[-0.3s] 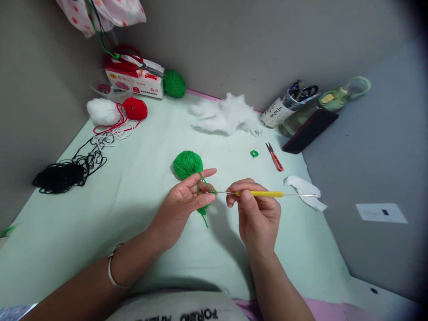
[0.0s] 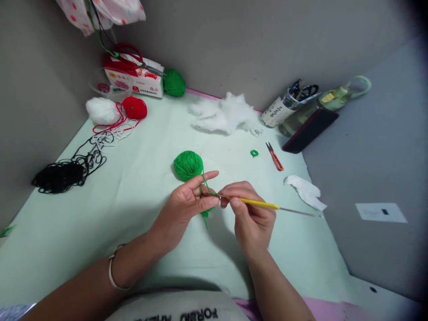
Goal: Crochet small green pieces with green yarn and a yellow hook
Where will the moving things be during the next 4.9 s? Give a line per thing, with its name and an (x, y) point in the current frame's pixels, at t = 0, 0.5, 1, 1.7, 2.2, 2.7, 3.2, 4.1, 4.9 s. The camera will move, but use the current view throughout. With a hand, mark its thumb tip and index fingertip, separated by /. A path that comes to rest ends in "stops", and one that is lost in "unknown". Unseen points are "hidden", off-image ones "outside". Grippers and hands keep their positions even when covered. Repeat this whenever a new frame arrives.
yellow crochet hook: (258, 203) (261, 195) (256, 200) (256, 190) (259, 215) (268, 196) (237, 223) (252, 197) (255, 206)
green crochet piece with chain: (205, 212) (205, 209) (215, 198) (213, 202) (205, 211) (203, 208) (209, 205) (210, 213) (206, 209)
right hand: (231, 197)/(222, 195) (240, 193)/(229, 194) (237, 195)/(228, 193) (241, 185)/(233, 186) (232, 200)/(224, 194) (249, 192)/(240, 191) (221, 200)/(210, 194) (235, 192)/(228, 192) (231, 199)/(223, 196)

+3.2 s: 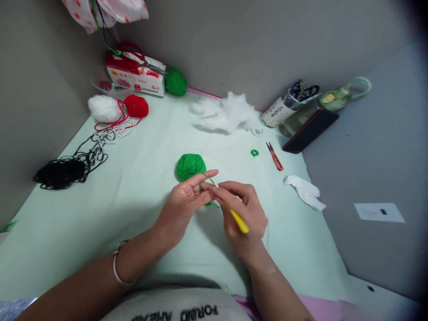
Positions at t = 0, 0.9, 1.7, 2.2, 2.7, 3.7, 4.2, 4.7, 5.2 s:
yellow crochet hook: (237, 219) (252, 194) (255, 203) (260, 194) (256, 193) (271, 177) (324, 198) (416, 261) (399, 243)
green yarn ball: (191, 167) (191, 167) (191, 167) (191, 167) (191, 167) (191, 167) (189, 141) (198, 147) (186, 147)
green crochet piece with chain: (210, 202) (210, 210) (207, 206) (210, 198) (206, 205) (250, 209) (308, 251) hidden hidden
left hand: (219, 189)/(218, 172) (223, 198)/(223, 174) (223, 194)/(220, 172) (218, 190)/(216, 166) (218, 191)/(220, 172) (206, 202)/(214, 190) (193, 148)/(195, 126) (197, 151)/(206, 135) (182, 153)/(183, 145)
right hand: (221, 198)/(211, 191) (236, 189)/(229, 189) (232, 196)/(224, 193) (240, 192)/(231, 190) (241, 189)/(232, 188) (269, 170)/(259, 173) (325, 204)/(307, 215) outside/(338, 289) unknown

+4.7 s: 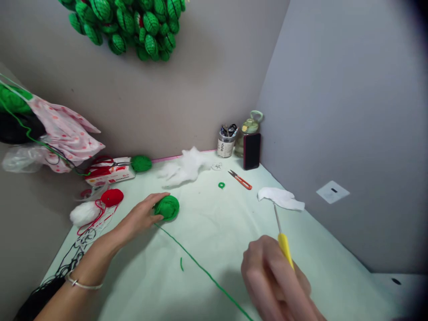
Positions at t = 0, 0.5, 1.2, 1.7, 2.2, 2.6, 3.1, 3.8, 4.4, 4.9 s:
yellow crochet hook: (286, 252) (265, 244) (255, 241) (252, 241) (251, 240) (251, 239) (250, 239) (253, 236) (241, 242) (228, 240)
green yarn ball: (167, 209) (155, 215) (133, 214) (142, 210) (150, 206) (155, 202) (140, 188) (119, 239) (127, 184) (129, 189)
green crochet piece with chain: hidden hidden hidden hidden (253, 301) (252, 298) (251, 294) (246, 296) (242, 298) (228, 287)
left hand: (163, 215)/(169, 196) (150, 224)/(149, 216) (125, 214)/(122, 216) unknown
right hand: outside/(265, 310) (291, 284)/(281, 310) (259, 269)/(262, 302) (253, 267)/(254, 301) (252, 262)/(249, 288) (252, 261)/(249, 283) (251, 257)/(246, 278) (252, 258)/(250, 288) (242, 262)/(237, 282) (230, 260)/(223, 273)

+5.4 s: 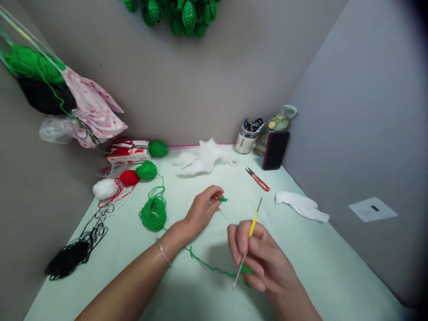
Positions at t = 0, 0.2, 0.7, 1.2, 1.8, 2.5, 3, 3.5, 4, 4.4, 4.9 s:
yellow crochet hook: (251, 230) (246, 214) (230, 224) (227, 236) (226, 243) (220, 256) (214, 262) (222, 220) (228, 218) (231, 221) (232, 221)
green crochet piece with chain: (246, 270) (240, 254) (211, 244) (205, 240) (204, 244) (195, 239) (199, 242) (203, 246) (208, 253) (209, 254) (217, 262)
small green crocheted ring: (223, 200) (207, 221) (178, 232) (180, 232) (181, 233) (179, 233) (180, 231) (191, 234) (211, 234) (209, 238) (213, 241)
left hand: (220, 202)/(224, 197) (210, 216)/(211, 216) (192, 226)/(193, 228) (191, 225)/(196, 230) (193, 228)/(196, 230) (193, 231)/(192, 230) (193, 231)/(193, 226) (196, 235)/(195, 220) (177, 215)/(178, 232) (217, 272)/(216, 239) (166, 219)/(164, 241)
right hand: (248, 237)/(244, 250) (240, 213)/(234, 220) (217, 224)/(211, 226) (212, 235)/(202, 232) (211, 240)/(199, 236) (207, 242)/(192, 241) (204, 244)/(189, 239) (210, 221)/(206, 225) (224, 217)/(221, 226) (224, 219)/(219, 227) (226, 220)/(223, 229)

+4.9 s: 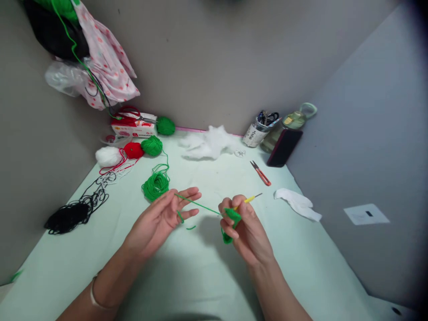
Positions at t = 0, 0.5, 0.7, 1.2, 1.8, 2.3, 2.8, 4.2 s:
yellow crochet hook: (245, 202) (233, 208) (239, 213) (247, 232) (243, 239) (240, 201) (235, 212) (240, 207)
green crochet piece with chain: (227, 236) (221, 231) (222, 227) hidden hidden (223, 215) (214, 218) (201, 220)
small green crocheted ring: (233, 215) (209, 228) (207, 220) (210, 207) (209, 215) (205, 211) (210, 212) (199, 212)
left hand: (177, 192)/(174, 212) (166, 182)/(181, 179) (188, 215)/(190, 203) (210, 208)/(209, 193) (211, 210)/(214, 194) (207, 210)/(208, 195) (212, 210)/(211, 193) (206, 212)/(210, 194)
right hand: (240, 200)/(234, 209) (219, 213)/(212, 221) (221, 211)/(212, 217) (223, 219)/(216, 212) (221, 223)/(214, 212) (229, 200)/(223, 205) (219, 208)/(213, 209) (227, 205)/(220, 206)

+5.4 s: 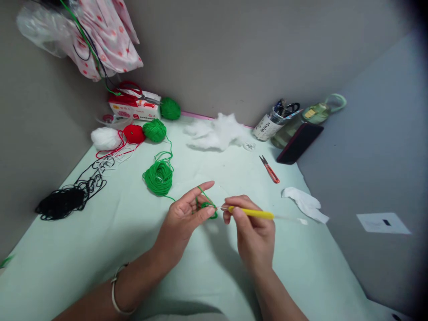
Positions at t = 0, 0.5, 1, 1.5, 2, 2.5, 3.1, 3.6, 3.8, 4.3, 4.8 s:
yellow crochet hook: (252, 212) (252, 215) (261, 208) (263, 207) (251, 220) (254, 227) (252, 210) (262, 210) (236, 241) (256, 213) (253, 218)
green crochet piece with chain: (213, 215) (217, 219) (209, 217) (208, 218) (216, 223) (207, 212) (215, 224) (215, 225) (214, 226) (219, 234) (203, 208)
small green crocheted ring: (207, 207) (210, 210) (205, 206) (205, 207) hidden hidden hidden (206, 221) (206, 223) (208, 228) hidden
left hand: (216, 205)/(213, 183) (218, 208)/(219, 188) (216, 202)/(216, 185) (216, 205)/(218, 189) (223, 210)/(219, 187) (221, 209)/(213, 183) (222, 211)/(219, 189) (216, 203)/(213, 185) (220, 206)/(216, 186) (224, 212)/(221, 189) (219, 203)/(214, 182)
right hand: (232, 210)/(225, 203) (235, 209)/(226, 208) (240, 207)/(229, 205) (247, 205)/(239, 206) (227, 213)/(220, 208) (230, 213)/(221, 211) (233, 206)/(224, 207) (239, 208)/(229, 207) (226, 215)/(216, 207) (230, 211)/(220, 209) (231, 210)/(221, 206)

